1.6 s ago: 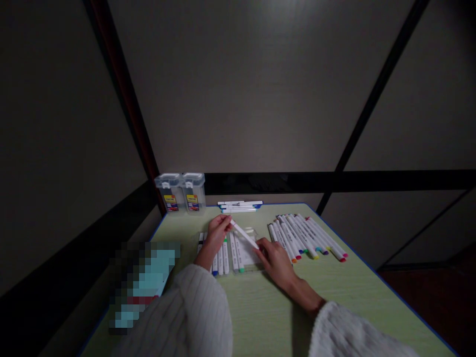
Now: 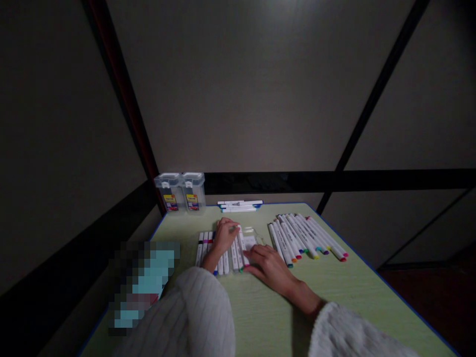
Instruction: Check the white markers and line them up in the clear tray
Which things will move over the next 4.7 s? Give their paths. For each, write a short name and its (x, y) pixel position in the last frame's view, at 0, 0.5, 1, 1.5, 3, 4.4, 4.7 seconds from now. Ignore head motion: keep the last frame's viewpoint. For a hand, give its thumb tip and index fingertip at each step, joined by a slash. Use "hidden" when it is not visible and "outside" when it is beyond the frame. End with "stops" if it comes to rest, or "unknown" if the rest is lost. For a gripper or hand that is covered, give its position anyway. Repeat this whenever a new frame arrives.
left hand: (238, 228)/(240, 226) (237, 232)/(241, 229) (238, 232)/(240, 230) (240, 234)/(239, 231) (239, 235)/(238, 231) (232, 219)/(231, 210) (231, 220)/(231, 214)
right hand: (244, 269)/(243, 256) (244, 270)/(243, 262) (246, 280)/(244, 255) (247, 277)/(243, 258) (248, 274)/(246, 271) stops

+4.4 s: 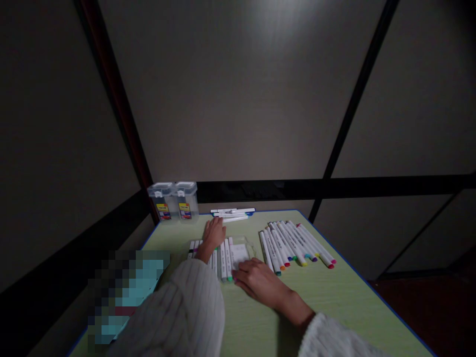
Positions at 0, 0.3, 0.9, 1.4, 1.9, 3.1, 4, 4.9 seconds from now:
white marker with light blue ends: (235, 219) (234, 222) (234, 221) (235, 225) (233, 231) (237, 238) stops
left hand: (224, 227)/(225, 219) (223, 229)/(224, 222) (222, 225)/(225, 224) (223, 226)/(226, 226) (215, 226)/(216, 234) (222, 224)/(218, 237) (220, 225)/(223, 232) (221, 231)/(224, 229)
right hand: (236, 282)/(235, 281) (236, 281)/(235, 281) (237, 282)/(236, 281) (237, 282)/(236, 281) (236, 282)/(235, 280) (259, 238)/(260, 249) (255, 244)/(257, 247) (257, 242)/(255, 244)

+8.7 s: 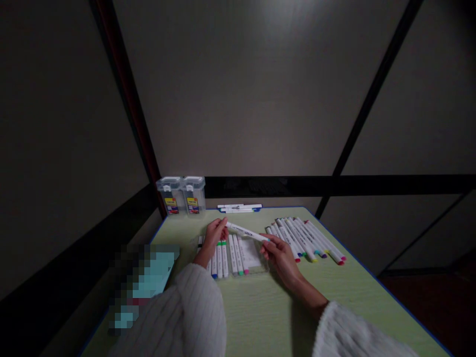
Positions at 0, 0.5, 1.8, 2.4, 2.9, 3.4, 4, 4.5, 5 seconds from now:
white marker with light blue ends: (246, 232) (245, 235) (243, 243) (247, 245) (247, 246) (246, 246) (247, 246) (250, 239) (274, 234)
left hand: (228, 218)/(226, 227) (229, 219)/(225, 222) (235, 234)/(239, 224) (235, 236)/(245, 228) (231, 242)/(248, 233) (230, 238)/(244, 227) (230, 238)/(241, 227) (239, 240)/(243, 229) (243, 246)/(243, 232)
right hand: (263, 241)/(259, 237) (260, 244)/(258, 245) (248, 266)/(246, 259) (251, 264)/(243, 259) (250, 265)/(244, 263) (247, 268)/(243, 259) (247, 268)/(242, 260) (251, 263)/(246, 255) (271, 250)/(271, 250)

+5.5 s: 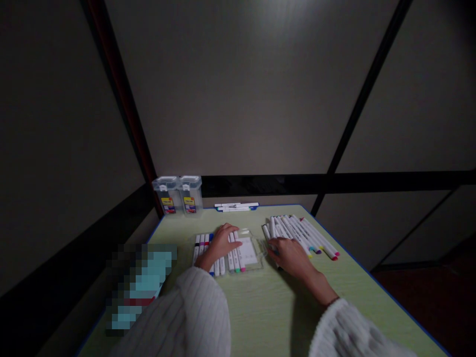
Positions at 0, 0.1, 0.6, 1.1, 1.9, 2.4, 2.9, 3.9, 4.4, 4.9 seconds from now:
left hand: (239, 244)/(239, 232) (239, 244)/(239, 232) (239, 244)/(239, 232) (240, 244)/(239, 231) (239, 245)/(239, 231) (237, 236)/(237, 228) (228, 215)/(230, 213) (239, 211)/(239, 203) (238, 209)/(239, 205) (241, 212)/(240, 206)
right hand: (271, 250)/(272, 250) (272, 250)/(273, 250) (268, 246)/(269, 249) (252, 263)/(250, 261) (247, 272)/(238, 266) (248, 272)/(237, 267) (249, 271)/(238, 261) stops

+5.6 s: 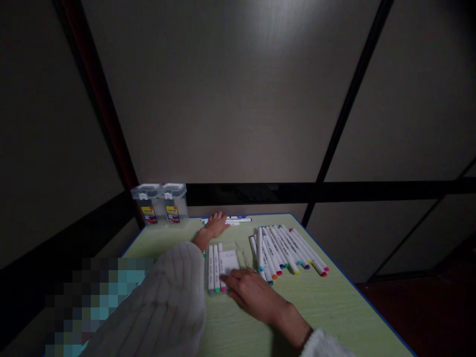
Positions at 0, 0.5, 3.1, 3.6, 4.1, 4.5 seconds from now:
white marker with pale ends: (225, 224) (224, 226) (218, 236) (216, 229) (217, 268) (224, 260)
white marker with dark green ends: (237, 220) (235, 222) (230, 232) stops
left hand: (229, 225)/(228, 219) (227, 227)/(227, 219) (203, 231)/(203, 229) (205, 235)/(200, 237) (194, 284)/(187, 287) (210, 254)/(205, 257)
right hand: (230, 293)/(220, 282) (230, 292)/(220, 280) (229, 294)/(219, 282) (230, 295)/(221, 281) (234, 270)/(229, 254) (241, 259)/(242, 260)

